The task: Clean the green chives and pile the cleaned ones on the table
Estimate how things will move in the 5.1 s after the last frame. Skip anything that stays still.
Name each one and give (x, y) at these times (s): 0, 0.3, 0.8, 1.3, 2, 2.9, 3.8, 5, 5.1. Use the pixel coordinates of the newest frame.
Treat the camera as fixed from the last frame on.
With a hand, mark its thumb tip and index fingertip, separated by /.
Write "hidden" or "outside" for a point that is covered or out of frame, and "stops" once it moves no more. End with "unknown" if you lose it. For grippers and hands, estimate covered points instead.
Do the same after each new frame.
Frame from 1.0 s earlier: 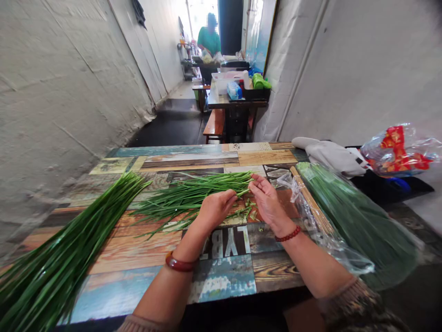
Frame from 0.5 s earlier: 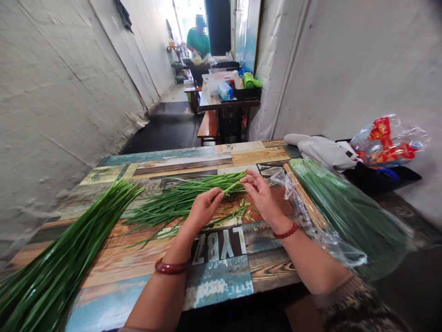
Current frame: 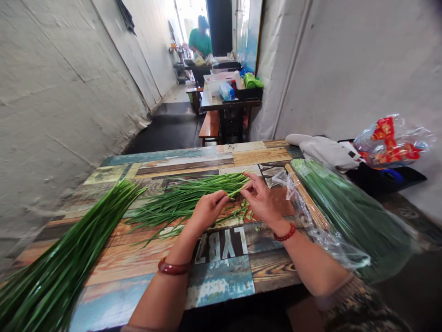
handful of green chives: (188, 210) (185, 210) (187, 211) (186, 208) (185, 209) (185, 213) (169, 210) (188, 205) (187, 206)
left hand: (229, 199)/(223, 207) (225, 197)/(220, 206) (228, 199)/(224, 207) (227, 199)/(224, 205) (226, 198)/(225, 196) (226, 201)/(227, 201) (203, 185)/(203, 189) (228, 201)/(228, 202) (226, 200)/(226, 202)
right hand: (243, 190)/(243, 174) (255, 181)/(254, 167) (243, 188)/(244, 175) (243, 190)/(241, 190) (250, 186)/(245, 176) (240, 194)/(231, 189) (254, 186)/(251, 186) (238, 197)/(239, 197) (242, 191)/(243, 191)

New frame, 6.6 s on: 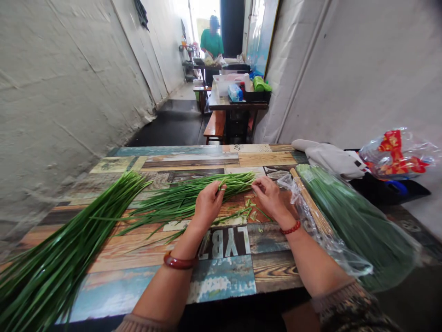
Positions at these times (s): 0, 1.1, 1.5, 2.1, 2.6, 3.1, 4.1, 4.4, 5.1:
handful of green chives: (181, 207) (189, 205) (188, 206) (193, 205) (188, 203) (177, 204) (174, 205) (183, 205) (186, 206)
left hand: (225, 186)/(226, 192) (231, 195)/(230, 199) (230, 193)/(229, 196) (237, 198)/(235, 202) (231, 192)/(232, 190) (214, 181)/(217, 186) (213, 183)/(214, 184) (223, 190)/(226, 187) (229, 191)/(227, 198)
right hand: (254, 185)/(253, 187) (254, 189)/(252, 179) (248, 197)/(247, 199) (245, 192)/(244, 197) (254, 190)/(254, 194) (238, 220)/(235, 211) (251, 194)/(248, 192) (246, 195)/(244, 195) (263, 179)/(256, 185)

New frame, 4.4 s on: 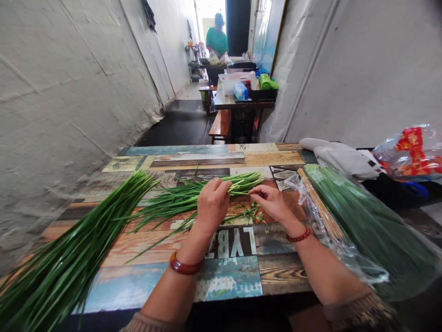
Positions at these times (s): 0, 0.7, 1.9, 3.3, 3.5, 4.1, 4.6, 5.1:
left hand: (227, 190)/(231, 187) (234, 191)/(232, 197) (234, 190)/(233, 194) (241, 196)/(237, 202) (241, 197)/(238, 203) (239, 194)/(235, 201) (240, 196)/(237, 204) (238, 194)/(232, 202)
right hand: (251, 195)/(249, 195) (268, 179)/(261, 185) (256, 194)/(254, 190) (253, 192)/(250, 186) (249, 194)/(249, 194) (258, 191)/(257, 188) (251, 194)/(252, 197) (265, 184)/(261, 192)

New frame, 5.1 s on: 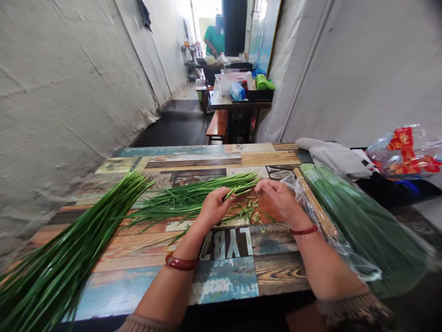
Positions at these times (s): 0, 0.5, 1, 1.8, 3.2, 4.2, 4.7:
left hand: (235, 195)/(229, 203) (236, 196)/(232, 204) (235, 197)/(231, 204) (220, 192)/(223, 192) (233, 196)/(232, 202) (229, 200)/(234, 200) (228, 200)/(233, 200)
right hand: (261, 185)/(258, 193) (250, 194)/(248, 181) (256, 188)/(251, 187) (267, 180)/(263, 188) (253, 191)/(249, 177) (253, 187)/(254, 178) (256, 186)/(256, 174)

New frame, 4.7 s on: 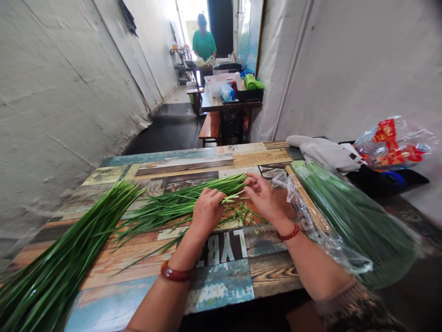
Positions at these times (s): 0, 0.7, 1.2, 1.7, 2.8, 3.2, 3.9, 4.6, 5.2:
left hand: (220, 203)/(225, 203) (220, 205)/(225, 204) (222, 205)/(230, 203) (221, 204)/(226, 207) (213, 199)/(219, 192) (216, 197)/(220, 198) (222, 199)/(230, 193) (222, 203)/(227, 202) (221, 205)/(230, 201)
right hand: (247, 188)/(246, 176) (260, 178)/(255, 176) (240, 194)/(235, 187) (257, 180)/(257, 177) (249, 188)/(243, 185) (252, 188)/(247, 178) (243, 192)/(242, 177) (256, 181)/(252, 172) (244, 191)/(247, 173)

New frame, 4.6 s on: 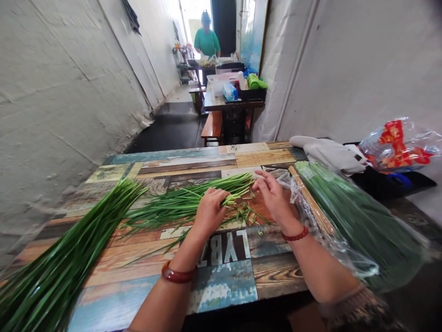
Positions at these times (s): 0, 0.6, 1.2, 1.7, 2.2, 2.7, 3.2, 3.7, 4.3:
left hand: (225, 202)/(231, 201) (225, 205)/(233, 201) (224, 206)/(233, 201) (224, 204)/(230, 203) (230, 202)/(230, 204) (233, 206)/(233, 207) (235, 207)/(235, 208) (235, 204)/(235, 198) (225, 202)/(226, 200)
right hand: (261, 181)/(257, 172) (249, 191)/(252, 173) (247, 194)/(244, 177) (254, 186)/(255, 175) (244, 194)/(245, 180) (250, 192)/(244, 179) (246, 201)/(239, 179) (233, 209)/(235, 188) (247, 193)/(249, 181)

